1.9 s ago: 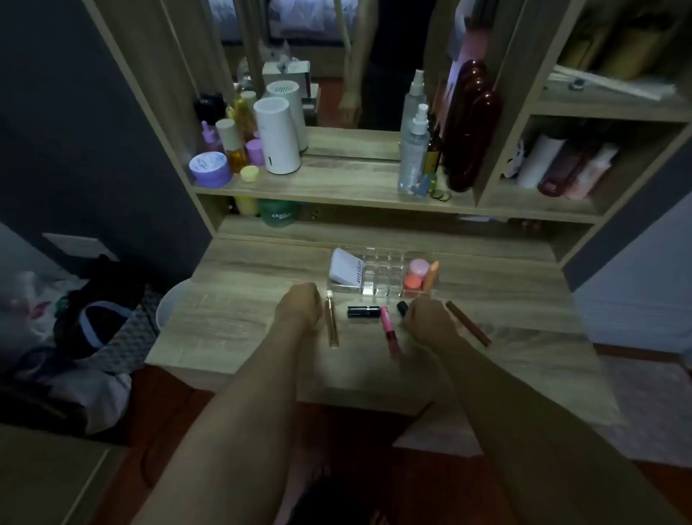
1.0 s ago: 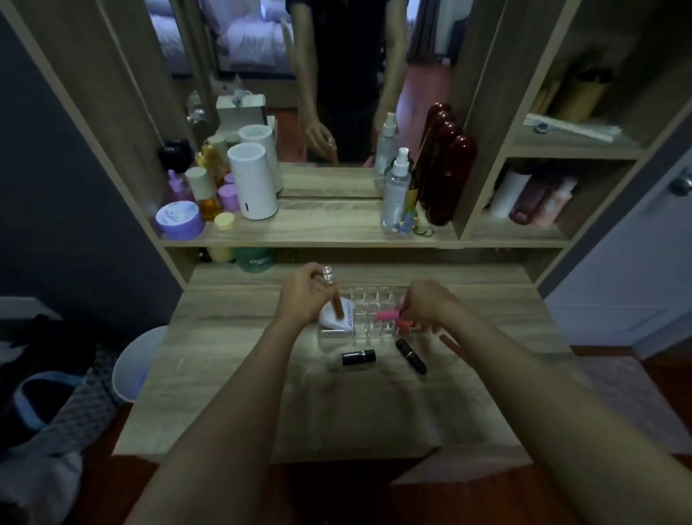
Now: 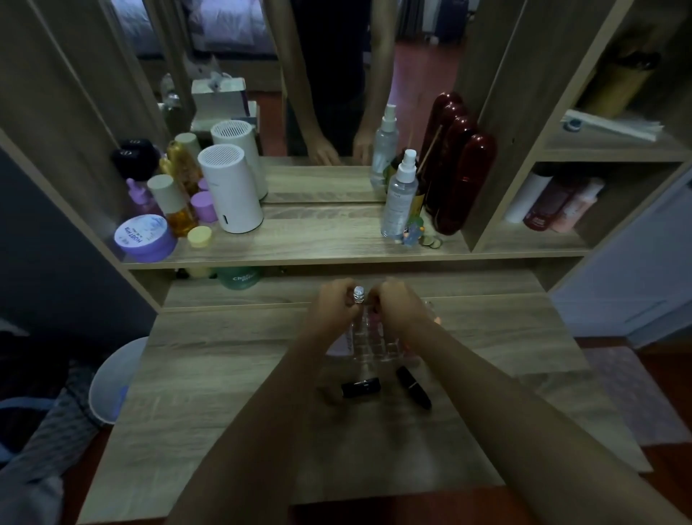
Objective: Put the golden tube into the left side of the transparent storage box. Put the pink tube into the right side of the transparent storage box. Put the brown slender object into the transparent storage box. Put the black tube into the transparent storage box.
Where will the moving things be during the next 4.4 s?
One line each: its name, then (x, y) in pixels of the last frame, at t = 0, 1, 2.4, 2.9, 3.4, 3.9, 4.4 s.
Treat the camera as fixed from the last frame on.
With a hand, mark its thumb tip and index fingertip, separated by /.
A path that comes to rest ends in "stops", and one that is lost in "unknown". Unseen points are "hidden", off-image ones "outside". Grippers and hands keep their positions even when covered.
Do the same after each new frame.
slender brown cosmetic stick: (476, 380) (476, 380) (396, 305) stops
black lipstick tube with flat ends: (361, 388) (361, 388) (362, 386) (364, 376) (352, 329) (357, 322) (358, 322)
black bullet-shaped lipstick tube: (413, 388) (413, 388) (413, 388) (413, 388) (413, 388) (413, 384) (396, 318)
left hand: (355, 306)/(359, 297) (340, 316)/(334, 309) (351, 397)/(356, 370) (358, 384)/(360, 366) (350, 334)/(345, 318) (359, 328)/(354, 314) (359, 331)/(359, 319)
right hand: (382, 306)/(374, 304) (486, 297)/(487, 301) (406, 289)/(401, 284) (397, 306)/(390, 286) (420, 351)/(422, 339) (425, 392)/(424, 384) (401, 317)/(395, 311)

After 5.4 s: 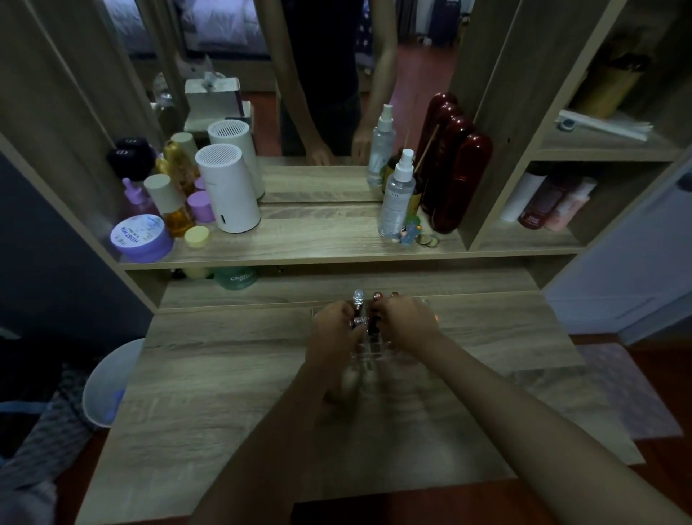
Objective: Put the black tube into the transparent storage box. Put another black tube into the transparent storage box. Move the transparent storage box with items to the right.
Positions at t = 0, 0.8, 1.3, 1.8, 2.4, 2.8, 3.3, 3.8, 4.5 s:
transparent storage box: (373, 342) (373, 342) (373, 342) (373, 342) (373, 342) (373, 342) (372, 335) (375, 335) (442, 328)
left hand: (363, 328)/(354, 324) (358, 303)/(356, 295) (380, 298)/(376, 284) (380, 292)/(377, 296) (368, 285)/(358, 273) (286, 325)/(286, 323) (307, 353)/(309, 350) (310, 353)/(308, 349) (380, 343)/(385, 339)
right hand: (381, 316)/(375, 312) (394, 291)/(395, 287) (393, 295)/(395, 289) (395, 297)/(394, 288) (409, 296)/(407, 278) (459, 308)/(456, 312) (436, 343)/(436, 358) (440, 340)/(437, 351) (508, 336)/(506, 345)

